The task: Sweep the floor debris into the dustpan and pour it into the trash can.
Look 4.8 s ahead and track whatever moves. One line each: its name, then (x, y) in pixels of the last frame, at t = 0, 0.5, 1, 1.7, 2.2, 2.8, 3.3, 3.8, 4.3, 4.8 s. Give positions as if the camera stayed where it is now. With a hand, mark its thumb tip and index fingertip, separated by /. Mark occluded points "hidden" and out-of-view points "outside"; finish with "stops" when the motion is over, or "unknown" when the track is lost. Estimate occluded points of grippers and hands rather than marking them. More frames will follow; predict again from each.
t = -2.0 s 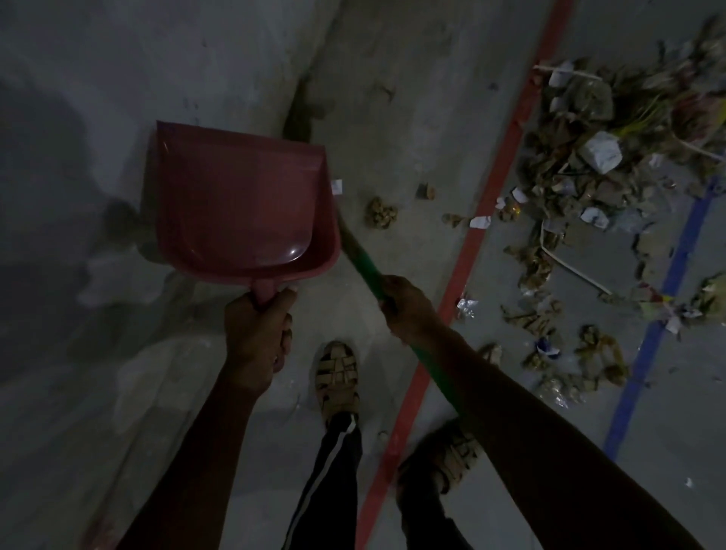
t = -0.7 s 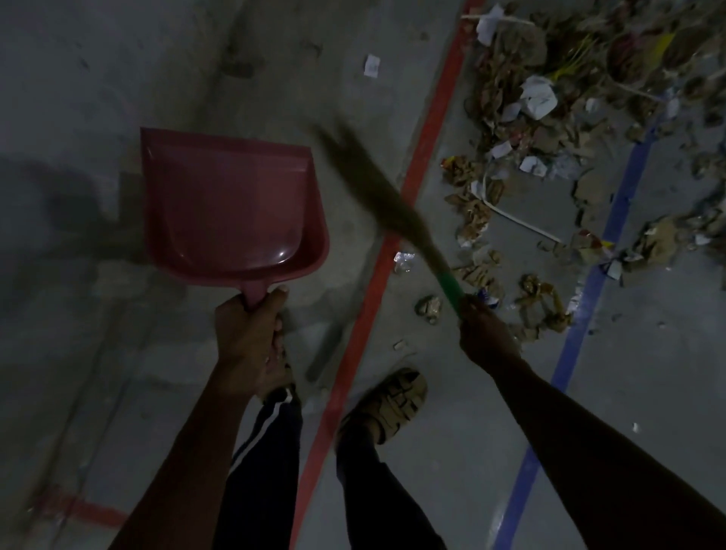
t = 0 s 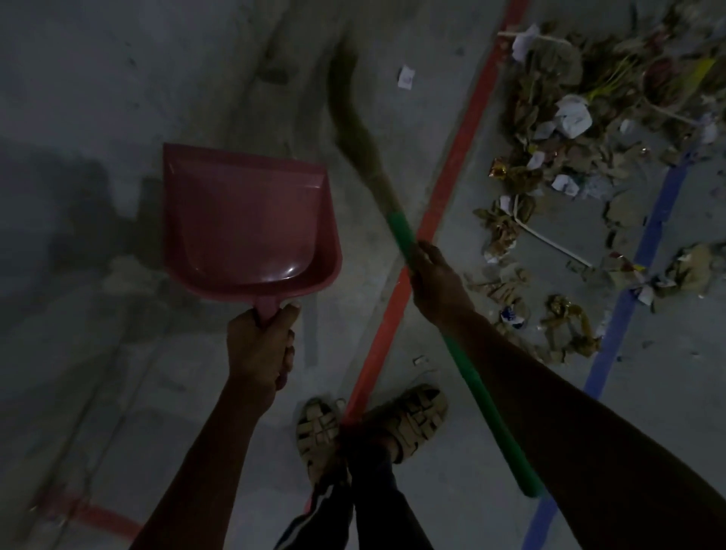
red plastic dustpan: (251, 227) (193, 257) (215, 252) (300, 255) (316, 366) (283, 507) (290, 501) (408, 516) (488, 500) (550, 466)
grass broom with green handle: (403, 236) (344, 210) (473, 210) (452, 347) (510, 395) (487, 440) (470, 473) (560, 418) (603, 406) (645, 433)
pile of paper and cardboard debris: (601, 125) (601, 125) (598, 116) (649, 174) (696, 243) (678, 343) (678, 343) outside outside outside
left hand: (295, 302)/(285, 324) (248, 325)/(235, 353) (268, 325)/(255, 350) (328, 343)/(314, 362) (357, 445)/(345, 478) outside (363, 536)/outside (476, 543)/outside (547, 531)/outside (606, 494)/(624, 530)
right hand: (417, 272)/(414, 241) (369, 245)/(369, 222) (464, 230)/(472, 229) (484, 403)/(478, 370) (513, 454)/(521, 414) (516, 498)/(507, 460) (517, 509)/(491, 471) (596, 462)/(576, 424) (661, 452)/(630, 416) (712, 452)/(667, 430)

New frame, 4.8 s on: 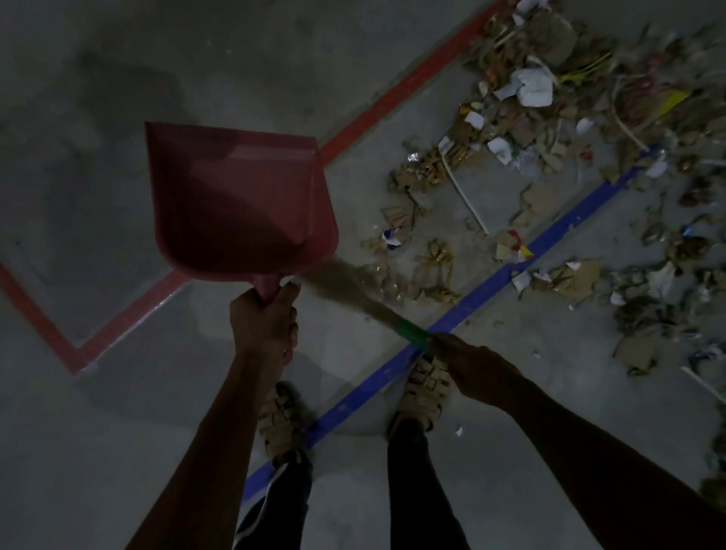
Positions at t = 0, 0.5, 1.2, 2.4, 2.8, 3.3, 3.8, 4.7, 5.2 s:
red plastic dustpan: (243, 206) (339, 210) (394, 211) (417, 229) (428, 215) (457, 111) (432, 49) (497, 39) (483, 66)
grass broom with green handle: (410, 330) (537, 238) (520, 348) (539, 343) (598, 288) (528, 217) (494, 105) (696, 163) (520, 183)
pile of paper and cardboard debris: (596, 125) (629, 116) (697, 158) (713, 220) outside (646, 133) (646, 133) (725, 151) (721, 149)
left hand: (296, 282)/(286, 304) (375, 284)/(368, 303) (414, 287)/(407, 307) (432, 302)/(426, 318) (442, 291)/(435, 311) (469, 197)/(463, 212) (444, 129)/(435, 146) (487, 123)/(474, 129) (471, 150)/(461, 155)
right hand: (453, 365)/(428, 334) (554, 285)/(550, 256) (553, 402)/(546, 361) (570, 402)/(560, 360) (589, 346)/(599, 316) (533, 281)/(535, 244) (500, 160)/(507, 136) (683, 183)/(695, 172) (515, 234)/(527, 202)

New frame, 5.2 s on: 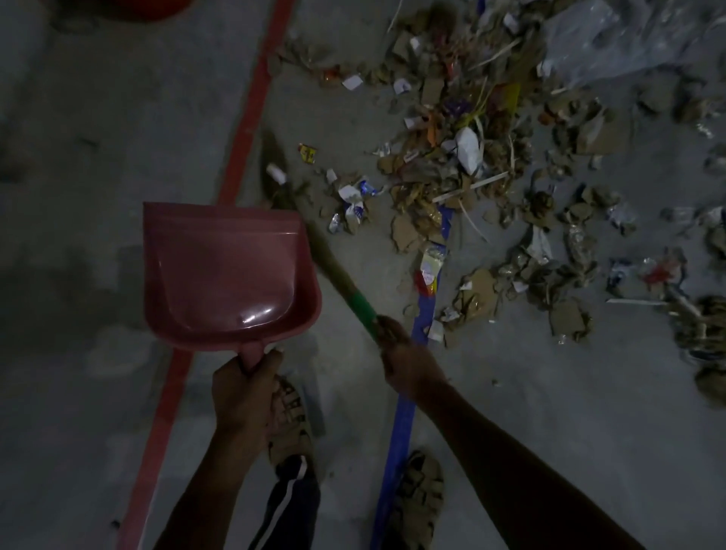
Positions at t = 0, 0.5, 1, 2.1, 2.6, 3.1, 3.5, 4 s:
red plastic dustpan: (229, 278) (237, 261) (270, 243) (191, 211) (161, 117) (181, 87) (242, 52) (289, 30)
grass broom with green handle: (358, 304) (473, 229) (528, 203) (458, 186) (328, 134) (313, 91) (425, 97) (392, 107)
pile of paper and cardboard debris: (499, 130) (496, 129) (545, 115) (516, 104) (509, 82) (501, 78) (522, 88) (518, 95)
left hand: (280, 349)/(269, 374) (279, 334)/(272, 354) (316, 320)/(303, 343) (238, 282)/(226, 299) (210, 196)/(202, 207) (228, 151)/(220, 162) (275, 120)/(268, 127) (303, 101)/(295, 100)
right hand: (388, 354)/(377, 316) (484, 262)/(485, 254) (523, 245)/(529, 215) (461, 224)/(463, 196) (341, 169)/(339, 141) (321, 116)/(323, 102) (428, 132)/(431, 110) (395, 142)/(399, 121)

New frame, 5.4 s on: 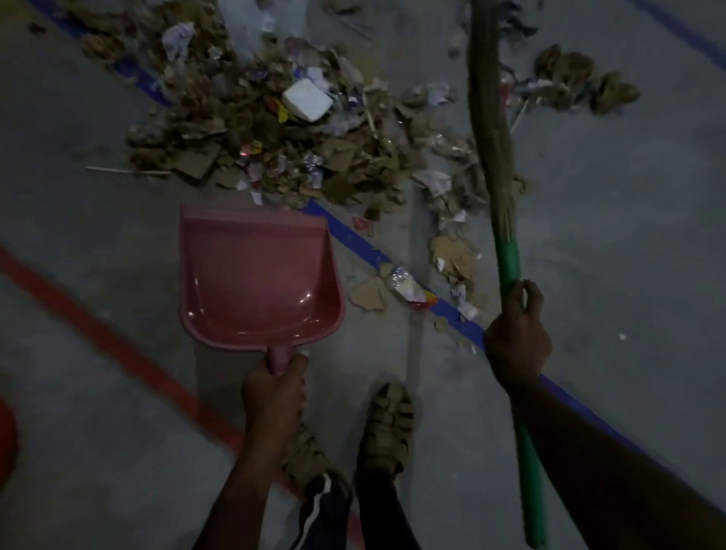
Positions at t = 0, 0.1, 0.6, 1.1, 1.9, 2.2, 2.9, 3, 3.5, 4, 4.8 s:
red plastic dustpan: (260, 280) (283, 285) (330, 316) (280, 322) (258, 352) (247, 351) (184, 322) (186, 320) (168, 331) (180, 352) (333, 323)
grass broom with green handle: (507, 253) (534, 290) (460, 344) (510, 433) (439, 411) (418, 458) (338, 431) (332, 445) (302, 372) (325, 440) (487, 357)
pile of paper and cardboard debris: (284, 119) (299, 120) (307, 156) (264, 152) (284, 207) (278, 130) (278, 130) (278, 130) (258, 146) (249, 182) (322, 181)
left hand: (303, 354)/(302, 373) (322, 358)/(321, 375) (342, 393)/(334, 409) (276, 410)/(263, 428) (269, 429)/(253, 453) (259, 424)/(245, 442) (182, 402)/(158, 421) (183, 399)/(159, 418) (177, 408)/(154, 432) (200, 431)/(185, 446) (345, 404)/(335, 425)
right hand: (501, 328)/(516, 289) (520, 352)/(535, 322) (454, 390)/(461, 368) (482, 481)/(508, 467) (411, 461)/(435, 439) (388, 499)/(409, 491) (299, 480)/(324, 464) (298, 489)/(316, 480) (276, 415)/(301, 392) (321, 519)/(335, 478) (481, 433)/(496, 393)

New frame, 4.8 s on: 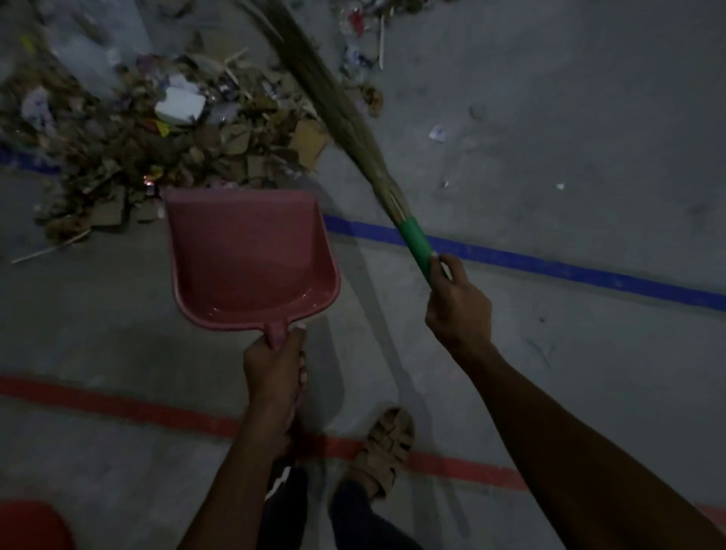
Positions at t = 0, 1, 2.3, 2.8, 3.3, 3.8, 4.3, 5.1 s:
red plastic dustpan: (253, 261) (323, 142) (343, 188) (262, 218) (257, 198) (248, 84) outside outside
grass broom with green handle: (413, 236) (450, 173) (502, 243) (373, 201) (400, 223) (423, 97) outside outside
pile of paper and cardboard debris: (165, 130) (251, 53) (281, 74) (194, 77) (157, 133) (157, 133) (157, 133) outside
left hand: (300, 326)/(298, 346) (353, 207)/(350, 221) (383, 243)/(384, 258) (312, 266)/(312, 281) (305, 248)/(307, 259) (296, 146)/(297, 155) (373, 42)/(375, 47) (413, 16)/(417, 22)
right hand: (437, 302)/(434, 262) (460, 227)/(464, 195) (501, 282)/(513, 263) (385, 238)/(387, 212) (418, 260)/(417, 240) (458, 153)/(447, 120) (490, 44)/outside (500, 25)/(492, 7)

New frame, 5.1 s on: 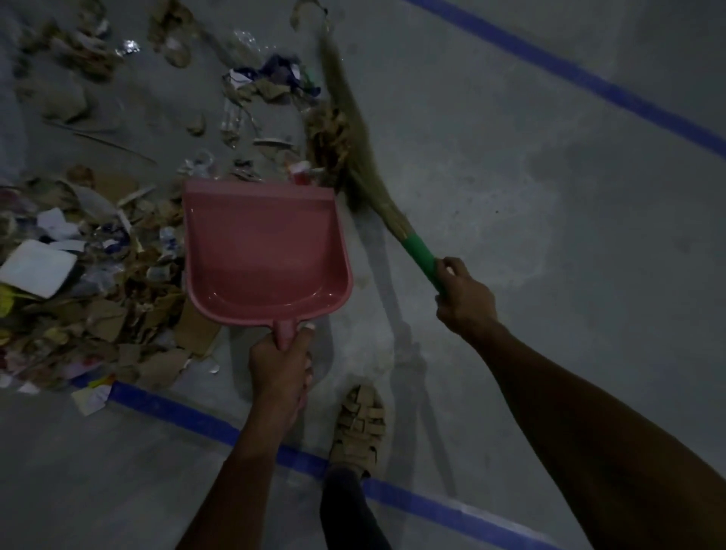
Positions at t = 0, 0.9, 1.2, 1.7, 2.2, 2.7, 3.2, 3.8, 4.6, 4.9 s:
red plastic dustpan: (267, 254) (79, 447) (50, 516) (32, 532) (66, 464) (153, 280) (192, 186) (107, 201) (13, 392) (48, 447)
grass broom with green handle: (416, 248) (335, 354) (226, 400) (178, 397) (263, 316) (370, 187) (389, 97) (240, 126) (184, 180) (252, 271)
pile of paper and cardboard debris: (91, 255) outside outside outside (6, 249) (6, 249) (6, 249) outside outside outside
left hand: (307, 324)/(306, 342) (151, 503)/(147, 532) outside outside (150, 519)/outside (224, 352)/(225, 367) (245, 253)/(246, 269) (171, 254)/(168, 265) (127, 418)/(127, 438) (143, 473)/(150, 490)
right hand: (442, 298)/(439, 267) (357, 409)/(355, 372) (253, 450)/(250, 413) (236, 458)/(213, 416) (307, 381)/(294, 337) (396, 245)/(393, 203) (391, 143)/(400, 122) (278, 160)/(265, 137) (250, 221)/(218, 183) (280, 306)/(276, 279)

